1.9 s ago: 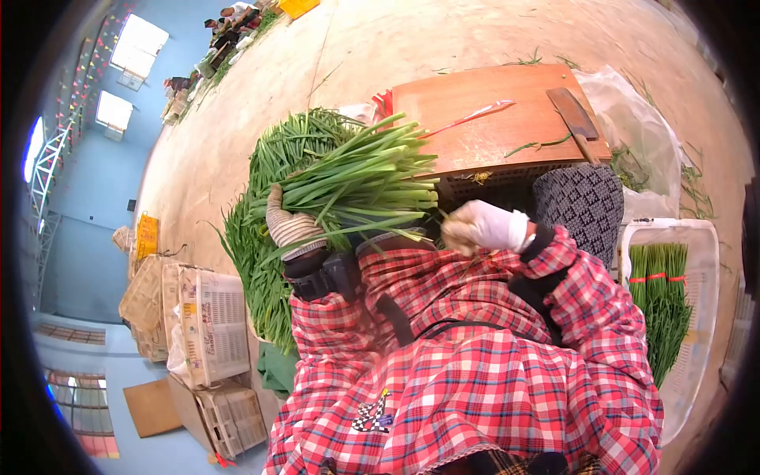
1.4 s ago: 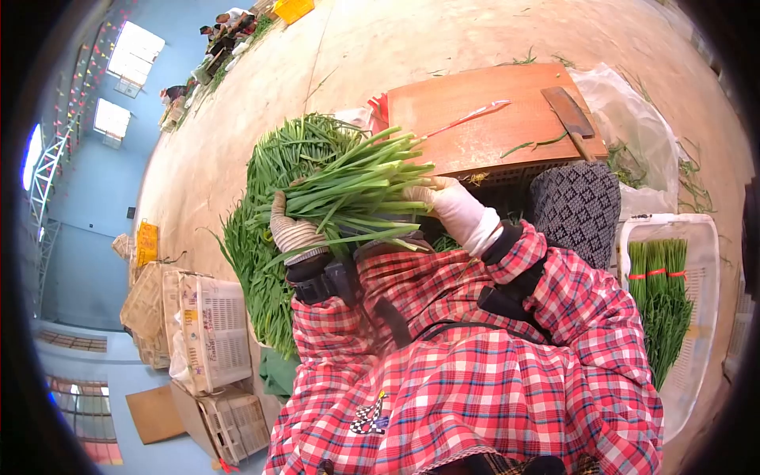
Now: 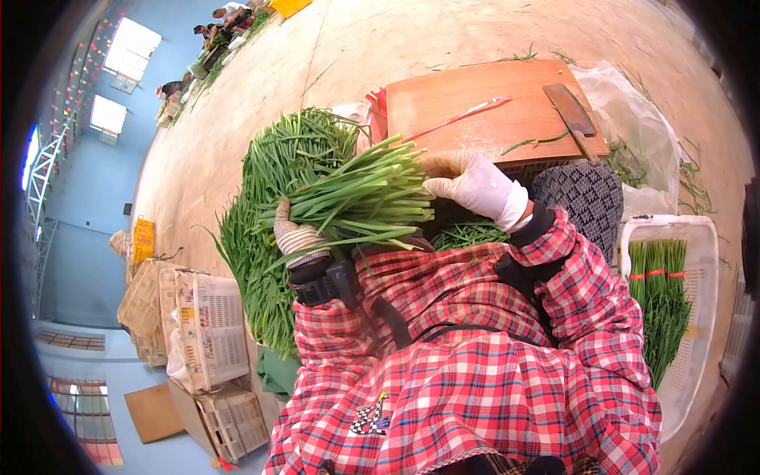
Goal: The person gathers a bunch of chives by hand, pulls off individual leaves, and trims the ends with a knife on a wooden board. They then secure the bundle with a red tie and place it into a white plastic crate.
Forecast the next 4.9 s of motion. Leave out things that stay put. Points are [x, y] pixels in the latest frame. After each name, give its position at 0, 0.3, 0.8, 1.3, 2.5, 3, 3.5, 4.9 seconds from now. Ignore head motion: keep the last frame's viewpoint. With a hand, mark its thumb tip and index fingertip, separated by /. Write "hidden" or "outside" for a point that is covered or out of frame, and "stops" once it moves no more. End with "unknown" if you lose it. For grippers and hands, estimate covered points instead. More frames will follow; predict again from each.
bunch of green chives: [344, 194] [346, 198] [334, 195] [320, 199] [353, 136] [401, 107] [391, 164] [383, 163]
left hand: [282, 194]/[295, 188] [283, 193]/[300, 187] [267, 201]/[283, 195] [264, 198]/[271, 193] [383, 140]/[390, 130] [401, 122]/[416, 108] [397, 152]/[418, 141] [363, 136]/[381, 135]
right hand: [424, 185]/[414, 172] [417, 182]/[412, 176] [479, 184]/[470, 175] [390, 207]/[388, 208] [404, 165]/[400, 105] [379, 152]/[385, 129] [393, 128]/[396, 138] [443, 216]/[432, 199]

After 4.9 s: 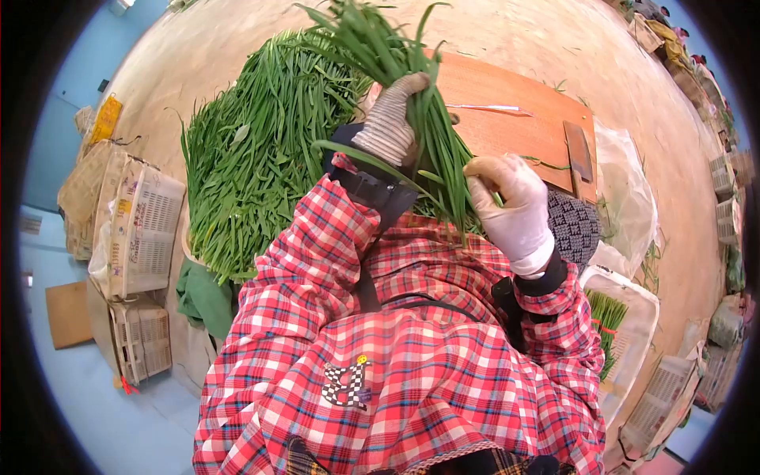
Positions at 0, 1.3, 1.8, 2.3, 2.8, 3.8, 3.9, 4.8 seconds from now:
bunch of green chives: [422, 113] [407, 148] [406, 146] [414, 151] [414, 149] [512, 90] [514, 88] [609, 154]
left hand: [418, 78]/[431, 87] [377, 98]/[396, 101] [371, 97]/[381, 100] [375, 104]/[386, 106] [385, 107]/[394, 110] [535, 109]/[532, 79] [537, 118]/[538, 88] [443, 142]/[450, 144]
right hand: [474, 188]/[474, 168] [496, 209]/[486, 179] [501, 201]/[500, 192] [489, 201]/[498, 184] [488, 174]/[491, 167] [485, 100]/[476, 57] [490, 75]/[486, 59] [614, 140]/[616, 143]

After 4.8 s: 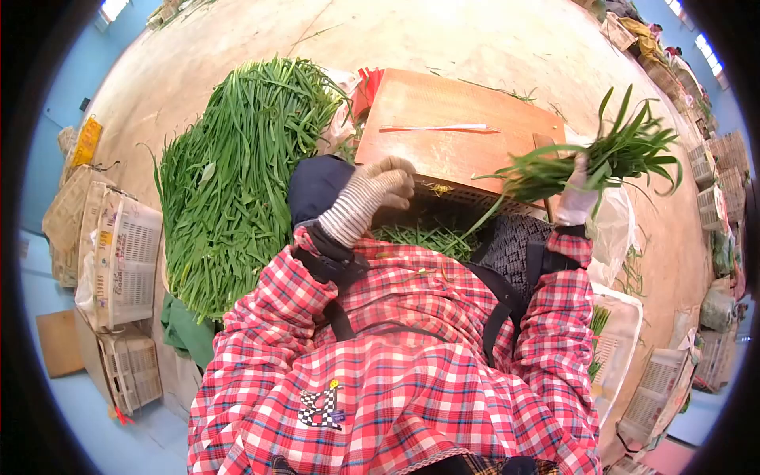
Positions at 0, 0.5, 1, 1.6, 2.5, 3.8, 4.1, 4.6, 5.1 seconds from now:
bunch of green chives: [576, 166] [579, 174] [494, 182] [586, 226] [618, 280] [460, 6] [453, 1] [406, 18] [423, 93]
red tie strip: [439, 128] [439, 128] [439, 128] [439, 128] [439, 128] [439, 128] [439, 128] [441, 114] [429, 152]
left hand: [402, 173]/[410, 174] [474, 176]/[497, 233] [452, 227]/[467, 209] [472, 265]/[485, 218] [490, 274]/[521, 236] [420, 103]/[456, 99] [425, 72]/[445, 73] [389, 88]/[396, 79] [429, 148]/[406, 122]
right hand: [580, 152]/[583, 155] [514, 149]/[521, 137] [466, 276]/[466, 258] [581, 258]/[580, 206] [555, 255]/[569, 212] [462, 106]/[480, 63] [401, 150]/[384, 129] [461, 124]/[455, 109] [443, 168]/[432, 149]

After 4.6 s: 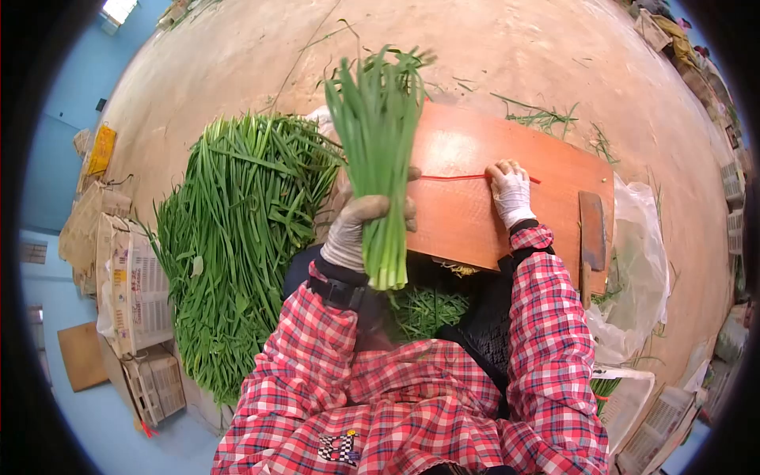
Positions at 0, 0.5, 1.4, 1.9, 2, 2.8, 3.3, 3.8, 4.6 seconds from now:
bunch of green chives: [380, 166] [440, 190] [436, 161] [409, 252] [362, 276] [140, 394] stops
bunch of green chives: hidden hidden hidden hidden hidden [196, 267] [167, 294] [152, 308] [164, 303]
red tie strip: [469, 177] [449, 234] [359, 234] stops
left hand: [385, 202]/[400, 168] [449, 228]/[424, 186] [466, 224]/[439, 182] [266, 260]/[263, 222] [145, 291]/[143, 272] [222, 326]/[213, 314] [182, 336]/[164, 300] [170, 329]/[165, 310] [183, 303]/[170, 281]
right hand: [494, 184]/[488, 164] [467, 246]/[454, 221] [481, 210]/[470, 189] [474, 185]/[456, 165] [430, 177]/[402, 161] [240, 307]/[226, 312] [192, 304]/[166, 304] [169, 323]/[129, 303] [179, 326]/[138, 302]

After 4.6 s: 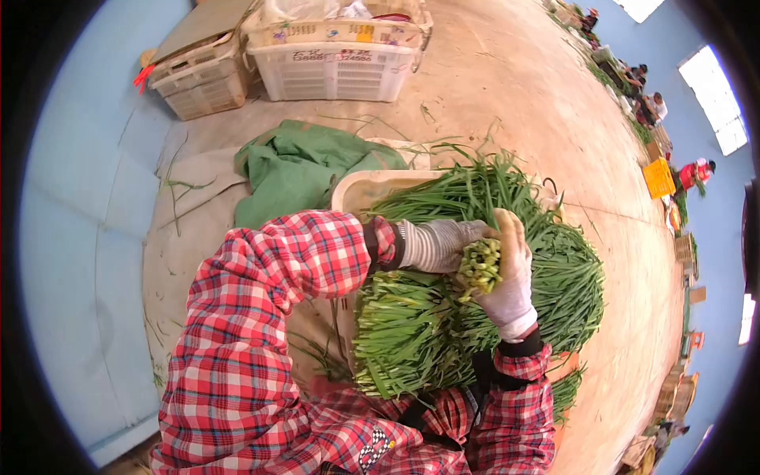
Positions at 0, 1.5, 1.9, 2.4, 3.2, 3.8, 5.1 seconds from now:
bunch of green chives: [484, 237] [647, 409] outside outside outside outside outside
left hand: [482, 263]/[505, 244] [465, 256]/[490, 233] [581, 455]/[568, 454] outside outside outside outside
right hand: [467, 271]/[502, 210] [659, 457]/[667, 445] outside outside outside outside outside

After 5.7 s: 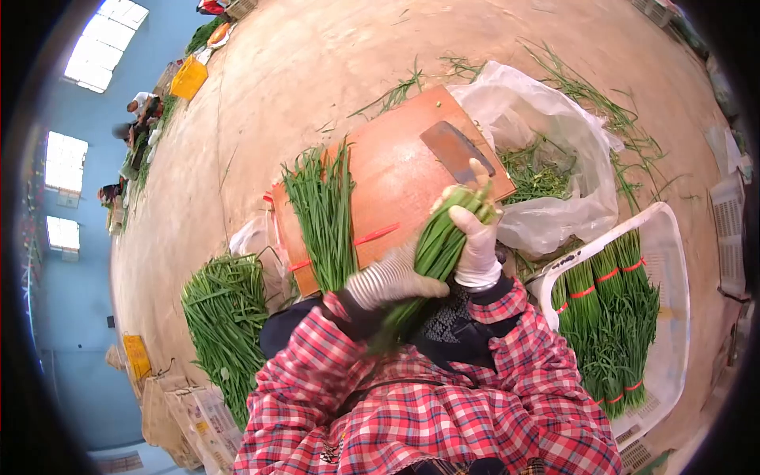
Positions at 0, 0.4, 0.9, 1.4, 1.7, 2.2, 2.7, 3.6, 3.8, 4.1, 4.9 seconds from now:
bunch of green chives: [437, 255] [410, 208] [435, 152] [421, 179] [418, 181] [422, 178] [384, 171] [351, 343] [298, 379] [295, 400] [275, 306]
cleaver knife with wooden handle: [456, 152] [456, 152] [499, 162] [496, 159] [488, 165] [470, 153] [474, 156] hidden hidden hidden hidden
left hand: [447, 289]/[445, 217] [422, 227]/[425, 205] [436, 158]/[434, 132] [430, 175]/[438, 163] [430, 175]/[439, 163] [424, 181]/[432, 162] [410, 181]/[409, 156] [322, 381]/[276, 342] [278, 463]/[332, 448] [269, 387]/[324, 377] [329, 344]/[278, 307]
right hand: [453, 208]/[473, 163] [474, 160]/[488, 132] [497, 181]/[509, 166] [515, 210]/[521, 190] [507, 211]/[514, 198] [478, 181]/[485, 174] [481, 200]/[480, 172] [336, 340]/[345, 201] [270, 378]/[210, 347] [333, 444]/[315, 448] [269, 354]/[262, 320]

